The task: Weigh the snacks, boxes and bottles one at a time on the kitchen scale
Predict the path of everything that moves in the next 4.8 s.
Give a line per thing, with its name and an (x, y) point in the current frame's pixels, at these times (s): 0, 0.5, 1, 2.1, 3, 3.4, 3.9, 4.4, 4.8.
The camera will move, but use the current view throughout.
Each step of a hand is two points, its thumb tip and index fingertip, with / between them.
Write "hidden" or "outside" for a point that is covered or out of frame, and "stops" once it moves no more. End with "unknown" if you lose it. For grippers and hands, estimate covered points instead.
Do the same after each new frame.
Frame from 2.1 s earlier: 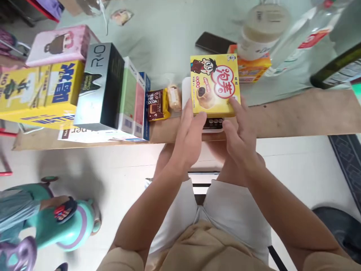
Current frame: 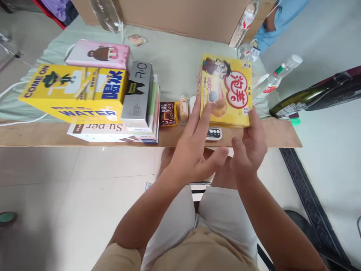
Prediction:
yellow cream puff box: (226, 90) (75, 37) (82, 57) stops
Dove jar: (244, 80) (244, 80) (244, 80) (252, 72) (214, 102) (214, 102) (214, 102) (208, 100) (208, 103)
left hand: (230, 153)/(215, 100) outside/(32, 50) (151, 166)/(159, 163) unknown
right hand: (230, 139)/(250, 109) (91, 74)/(81, 33) (223, 149)/(223, 141) (246, 91)/(259, 65) (232, 118)/(234, 107) (230, 114)/(230, 107) (229, 112)/(231, 101) (203, 109)/(209, 93) (202, 118)/(209, 98)

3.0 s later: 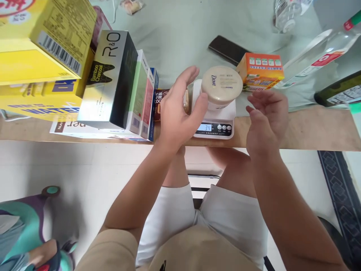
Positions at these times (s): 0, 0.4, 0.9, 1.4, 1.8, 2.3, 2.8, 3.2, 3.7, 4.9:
Dove jar: (221, 89) (221, 89) (221, 89) (214, 85) (215, 89) (171, 38) (157, 56) (147, 53) stops
left hand: (205, 93)/(201, 69) (213, 98)/(206, 73) (248, 81)/(238, 52) (210, 87)/(206, 65) (197, 99)/(201, 87) (169, 63)/(155, 51) (174, 67)/(160, 60) (171, 65)/(160, 60) (191, 61)/(204, 53) unknown
right hand: (249, 113)/(256, 95) (247, 106)/(250, 95) (246, 104)/(251, 86) (206, 99)/(216, 74) (205, 112)/(217, 82) (162, 59)/(169, 29) (162, 75)/(150, 47) (156, 62)/(143, 31) (267, 102)/(274, 92) (264, 89)/(266, 73)

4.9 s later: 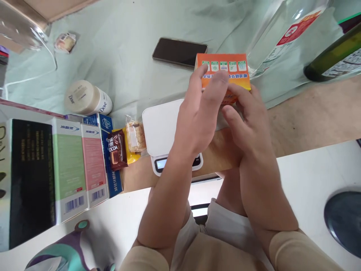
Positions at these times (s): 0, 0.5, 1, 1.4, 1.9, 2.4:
orange soap pack: (223, 74) (173, 105) (153, 122) stops
right hand: (222, 107)/(220, 84) (178, 165)/(172, 122) unknown

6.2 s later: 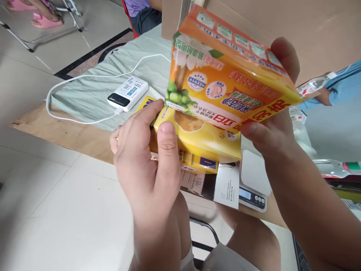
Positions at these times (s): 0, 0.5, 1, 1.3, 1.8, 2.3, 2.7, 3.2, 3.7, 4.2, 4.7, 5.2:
orange soap pack: (231, 75) (203, 78) stops
clear bottle with red and green label: (335, 163) (335, 163) (335, 163) (335, 163) (335, 163) (338, 161) outside (307, 163) (318, 171) stops
right hand: (232, 138)/(274, 40) (280, 162)/(312, 101) outside outside (343, 191)/(331, 186) (333, 190)/(321, 185) (335, 190)/(329, 180) (282, 184)/(281, 174) (287, 186)/(283, 175) (279, 186)/(283, 178) (280, 186)/(287, 177) (281, 184)/(300, 163)

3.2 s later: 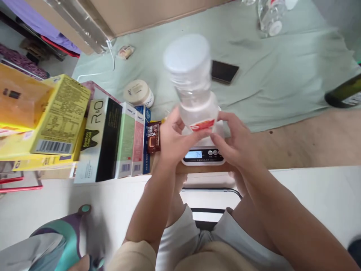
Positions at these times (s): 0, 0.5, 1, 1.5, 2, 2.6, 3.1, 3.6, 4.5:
clear bottle with red and green label: (196, 98) (208, 101) (208, 101) (208, 101) (208, 102) (157, 93) (144, 91) (138, 90) (138, 90)
left hand: (215, 130)/(198, 109) (147, 125)/(162, 98) (151, 129)/(167, 104) (188, 137)/(181, 104) (196, 138)/(191, 105) (125, 131)/(143, 143) (123, 137)/(145, 157) (126, 138)/(150, 157) outside
right hand: (209, 134)/(210, 122) (223, 132)/(223, 119) (218, 136)/(225, 122) (217, 136)/(226, 119) (192, 138)/(208, 99) (150, 116)/(162, 86) unknown

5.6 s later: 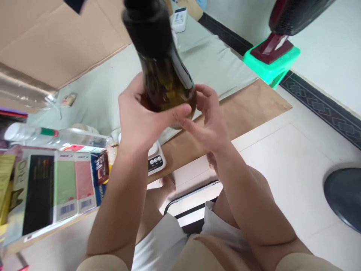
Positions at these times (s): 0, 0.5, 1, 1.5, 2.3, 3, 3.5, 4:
dark green pump bottle: (164, 68) (91, 133) (69, 152) (69, 152) (69, 152) (69, 152) (87, 142) (89, 141)
left hand: (194, 109)/(172, 86) (110, 161)/(96, 133) (79, 174)/(63, 143) (79, 182)/(52, 154) (91, 175)/(71, 148) (106, 171)/(86, 142) (117, 163)/(101, 137) (116, 161)/(105, 140)
right hand: (179, 120)/(193, 91) (113, 165)/(113, 137) unknown

